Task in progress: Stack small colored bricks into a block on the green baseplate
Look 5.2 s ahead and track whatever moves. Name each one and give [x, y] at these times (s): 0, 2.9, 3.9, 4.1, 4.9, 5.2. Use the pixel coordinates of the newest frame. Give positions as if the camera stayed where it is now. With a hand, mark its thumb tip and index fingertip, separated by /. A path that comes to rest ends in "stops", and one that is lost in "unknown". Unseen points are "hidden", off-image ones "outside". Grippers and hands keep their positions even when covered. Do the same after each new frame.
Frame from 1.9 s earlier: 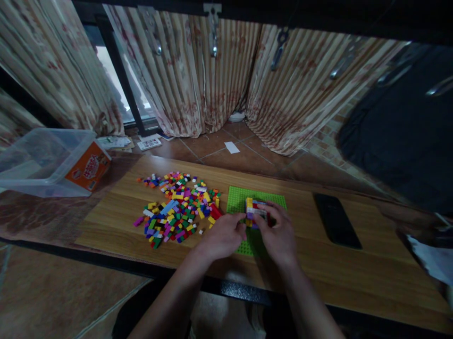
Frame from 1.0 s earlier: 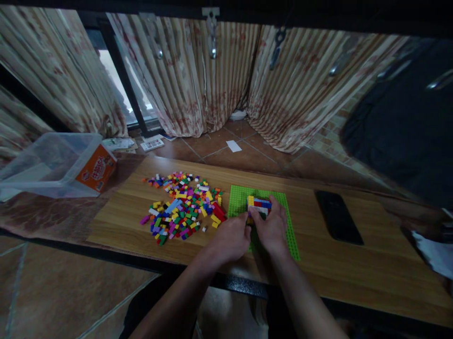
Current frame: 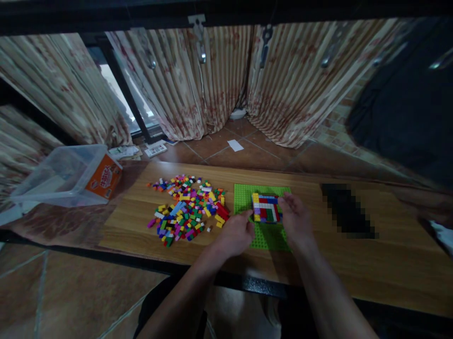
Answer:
orange brick: hidden [208, 197] [254, 215] [242, 202] stops
small light blue brick: hidden [204, 191] [264, 209] [291, 195] [277, 190] [274, 193]
left hand: [252, 225]/[259, 216] [203, 192]/[206, 189] [257, 205]/[256, 213] [244, 196]/[244, 202] [244, 199]/[241, 201] [244, 197]/[241, 200]
right hand: [280, 197]/[281, 194] [282, 197]/[281, 191] [266, 211]/[264, 204] [290, 196]/[290, 192] [277, 191]/[273, 189] [274, 191]/[269, 191]

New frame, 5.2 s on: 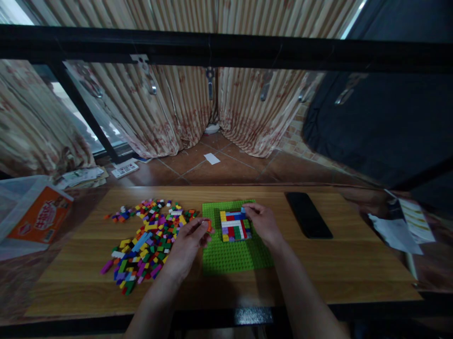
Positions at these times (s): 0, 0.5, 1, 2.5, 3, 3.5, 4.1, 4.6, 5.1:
orange brick: [209, 225] hidden hidden [215, 224] [223, 221] [221, 221] [218, 219] [215, 218] [212, 221]
left hand: [212, 222]/[211, 223] [220, 227]/[221, 229] [220, 227]/[222, 225] [217, 225]/[218, 217] [223, 229]/[221, 222] [222, 230]/[222, 223] [218, 229]/[216, 216] stops
right hand: [245, 208]/[241, 207] [242, 210]/[239, 210] [245, 211]/[239, 210] [253, 205]/[250, 205] [222, 229]/[220, 220] [221, 229]/[219, 221] [220, 226]/[218, 221] [217, 228]/[220, 226] [217, 228]/[217, 224]

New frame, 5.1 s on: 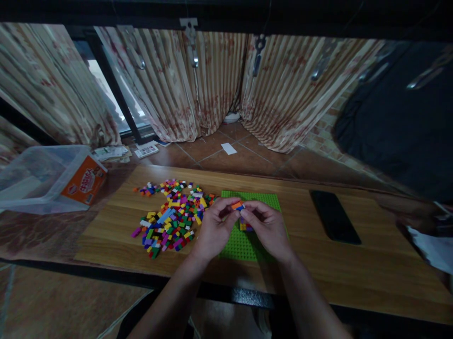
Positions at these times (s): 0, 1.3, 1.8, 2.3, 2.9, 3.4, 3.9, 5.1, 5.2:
orange brick: [236, 205] [231, 208] hidden hidden [218, 215] [189, 206] [196, 205] [229, 223] [241, 220]
small white brick: hidden hidden [223, 208] [220, 206] [221, 205] [213, 212] hidden hidden hidden
left hand: [241, 212]/[242, 202] [231, 206]/[236, 212] [224, 203]/[224, 210] [222, 205]/[215, 216] [223, 202]/[218, 219] [192, 203]/[200, 210] [195, 205]/[200, 209] [233, 213]/[227, 229] [233, 210]/[231, 228]
right hand: [241, 212]/[240, 209] [229, 213]/[228, 214] [221, 211]/[215, 207] [220, 209]/[213, 208] [222, 211]/[217, 209] [212, 215]/[209, 215] [209, 221]/[204, 213] [227, 229]/[223, 221] [241, 228]/[239, 218]

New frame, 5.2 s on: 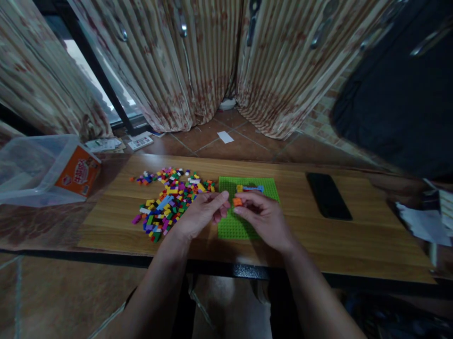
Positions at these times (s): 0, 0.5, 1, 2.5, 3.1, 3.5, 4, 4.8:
orange brick: [238, 202] [266, 206] stops
left hand: [230, 192]/[228, 209] [241, 201]/[236, 212] [242, 203]/[240, 212] [240, 203]/[237, 210] [193, 195]/[201, 194] [196, 205]/[208, 201] [205, 204]/[210, 208] [252, 203]/[254, 200]
right hand: [238, 208]/[236, 200] [265, 210]/[265, 203] [263, 208]/[265, 202] [272, 195]/[273, 209] [271, 192]/[270, 203] [267, 192]/[267, 203] [270, 190]/[269, 201] [255, 199]/[249, 200]

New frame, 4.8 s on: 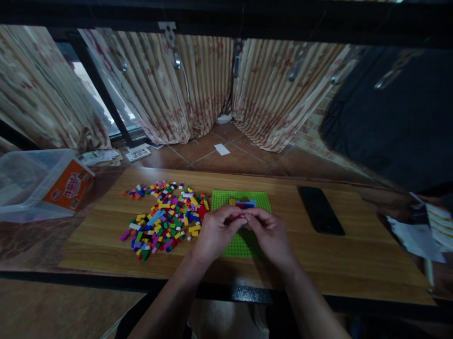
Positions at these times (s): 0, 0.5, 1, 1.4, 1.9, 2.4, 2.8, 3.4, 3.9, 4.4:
small blue brick: hidden hidden hidden [193, 208] [233, 223] [235, 222] [249, 215] [258, 205] stops
left hand: [245, 219]/[247, 215] [217, 213]/[220, 214] [192, 214]/[195, 210] [187, 214]/[194, 212] [237, 226]/[236, 215] [236, 223]/[237, 214] [238, 221]/[236, 213] [232, 217]/[233, 215] stops
right hand: [247, 216]/[241, 216] [244, 215]/[241, 216] [244, 216]/[242, 216] [249, 214]/[245, 214] [237, 226]/[229, 219] [236, 227]/[234, 220] [250, 219]/[249, 213] [258, 208]/[259, 205] [259, 206]/[258, 206] [258, 205]/[258, 205]

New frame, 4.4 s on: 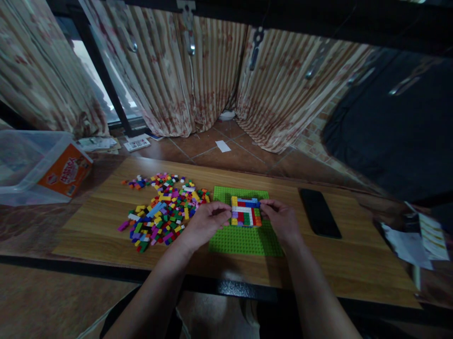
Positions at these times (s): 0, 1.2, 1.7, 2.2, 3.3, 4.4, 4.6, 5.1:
left hand: [234, 215]/[234, 214] [232, 220]/[236, 217] [233, 219]/[233, 207] [234, 221]/[235, 211] [234, 221]/[235, 213] [187, 184]/[190, 181] [178, 181]/[181, 180] [176, 185]/[177, 181]
right hand: [259, 203]/[259, 204] [257, 204]/[258, 203] [256, 203]/[258, 203] [255, 203]/[258, 203] [258, 204]/[259, 204] [246, 212]/[243, 211] [210, 238]/[203, 237] [194, 229]/[190, 222]

